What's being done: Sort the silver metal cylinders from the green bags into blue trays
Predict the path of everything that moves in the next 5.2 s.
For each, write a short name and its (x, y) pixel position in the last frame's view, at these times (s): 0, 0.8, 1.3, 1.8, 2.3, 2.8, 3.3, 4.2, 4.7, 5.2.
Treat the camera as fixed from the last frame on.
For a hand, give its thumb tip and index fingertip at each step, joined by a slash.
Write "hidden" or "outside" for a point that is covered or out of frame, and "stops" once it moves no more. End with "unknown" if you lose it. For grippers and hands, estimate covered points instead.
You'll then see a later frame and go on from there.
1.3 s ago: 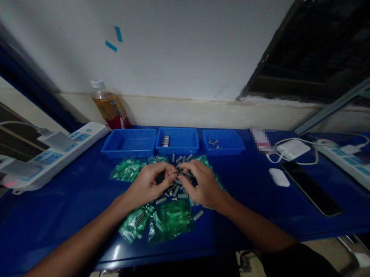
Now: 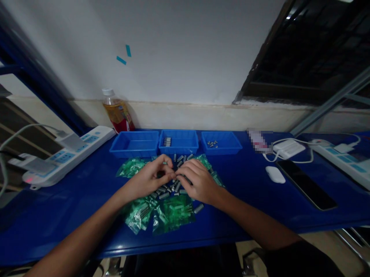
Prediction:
small silver metal piece: (175, 176) (177, 168) (205, 144) hidden hidden hidden hidden hidden hidden hidden
small silver metal piece: hidden hidden hidden (179, 164) (179, 171) (182, 175) (183, 174) hidden hidden hidden
left hand: (174, 174)/(171, 170) (176, 168)/(177, 170) (173, 181)/(175, 179) (174, 168)/(178, 167) (177, 170)/(174, 173) (180, 179)/(181, 176) (179, 172)/(176, 182) (172, 181)/(175, 179) (174, 175)/(175, 178) (168, 183)/(170, 184)
right hand: (178, 178)/(175, 177) (180, 173)/(177, 169) (208, 144)/(207, 148) (190, 170)/(182, 169) (182, 172)/(181, 179) (184, 174)/(185, 181) (181, 178)/(179, 175) (184, 163)/(187, 160) (179, 176)/(178, 173) (212, 143)/(213, 145)

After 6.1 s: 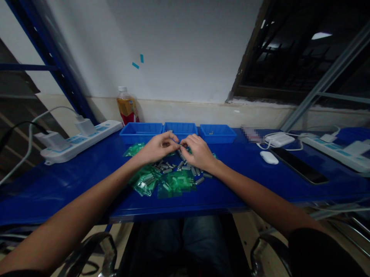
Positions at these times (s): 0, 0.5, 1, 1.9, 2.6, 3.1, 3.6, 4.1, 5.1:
left hand: (181, 148)/(178, 144) (177, 145)/(176, 144) (160, 159)/(159, 160) (181, 150)/(176, 155) (178, 143)/(177, 146) (158, 155)/(161, 156) (161, 159)/(167, 160) (171, 149)/(173, 146) (178, 144)/(178, 145)
right hand: (182, 148)/(181, 148) (179, 150)/(179, 145) (204, 130)/(206, 133) (179, 151)/(179, 151) (179, 148)/(177, 143) (206, 130)/(207, 133) (207, 131)/(208, 135) (184, 143)/(185, 143) (180, 146)/(180, 143)

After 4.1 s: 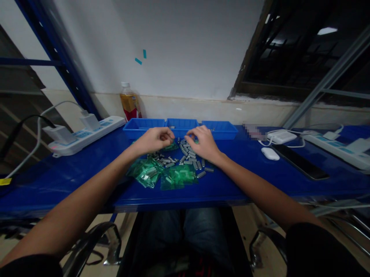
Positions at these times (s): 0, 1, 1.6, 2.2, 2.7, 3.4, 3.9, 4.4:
small silver metal piece: hidden hidden hidden (176, 144) (180, 141) (190, 131) hidden hidden
left hand: (173, 143)/(175, 140) (180, 138)/(180, 139) (169, 157)/(173, 158) (177, 146)/(177, 147) (180, 142)/(180, 142) (183, 155)/(180, 154) (172, 154)/(177, 155) (179, 141)/(177, 136)
right hand: (186, 137)/(187, 138) (182, 140)/(182, 138) (211, 123)/(210, 127) (193, 135)/(194, 133) (182, 142)/(183, 143) (193, 132)/(193, 133) (209, 127)/(210, 130) (182, 143)/(181, 143)

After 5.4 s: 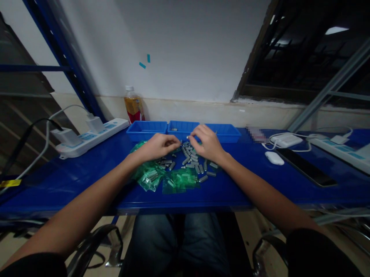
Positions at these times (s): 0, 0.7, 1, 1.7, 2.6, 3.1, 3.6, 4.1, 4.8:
silver metal cylinder: hidden hidden hidden hidden hidden (184, 146) (196, 126) hidden hidden
left hand: (180, 147)/(181, 148) (184, 147)/(181, 149) (186, 144)/(182, 150) (183, 146)/(184, 145) (184, 158)/(186, 157) (181, 146)/(179, 144) (188, 154)/(185, 154) (186, 158)/(188, 157) (177, 158)/(181, 160)
right hand: (190, 138)/(192, 140) (194, 140)/(193, 136) (188, 146)/(186, 146) (188, 144)/(187, 147) (213, 129)/(215, 132) (184, 150)/(183, 147) (196, 128)/(198, 128) (185, 129)/(183, 128) (180, 122)/(183, 126)

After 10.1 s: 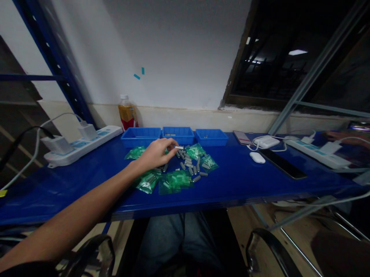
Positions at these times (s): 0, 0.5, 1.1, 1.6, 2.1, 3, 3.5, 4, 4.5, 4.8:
silver metal cylinder: (179, 148) (180, 145) (172, 135) hidden hidden hidden hidden hidden hidden hidden
small green plastic bag: hidden hidden (164, 151) (164, 151) (164, 147) (167, 134) (174, 136) (156, 125) (145, 124) (152, 128)
left hand: (178, 150)/(178, 149) (179, 146)/(178, 148) (166, 136)/(167, 138) (168, 154)/(168, 148) (165, 144)/(168, 143) (162, 140)/(165, 139) (168, 140)/(171, 140) (154, 127)/(154, 126) (141, 126)/(143, 124) (147, 128)/(150, 126)

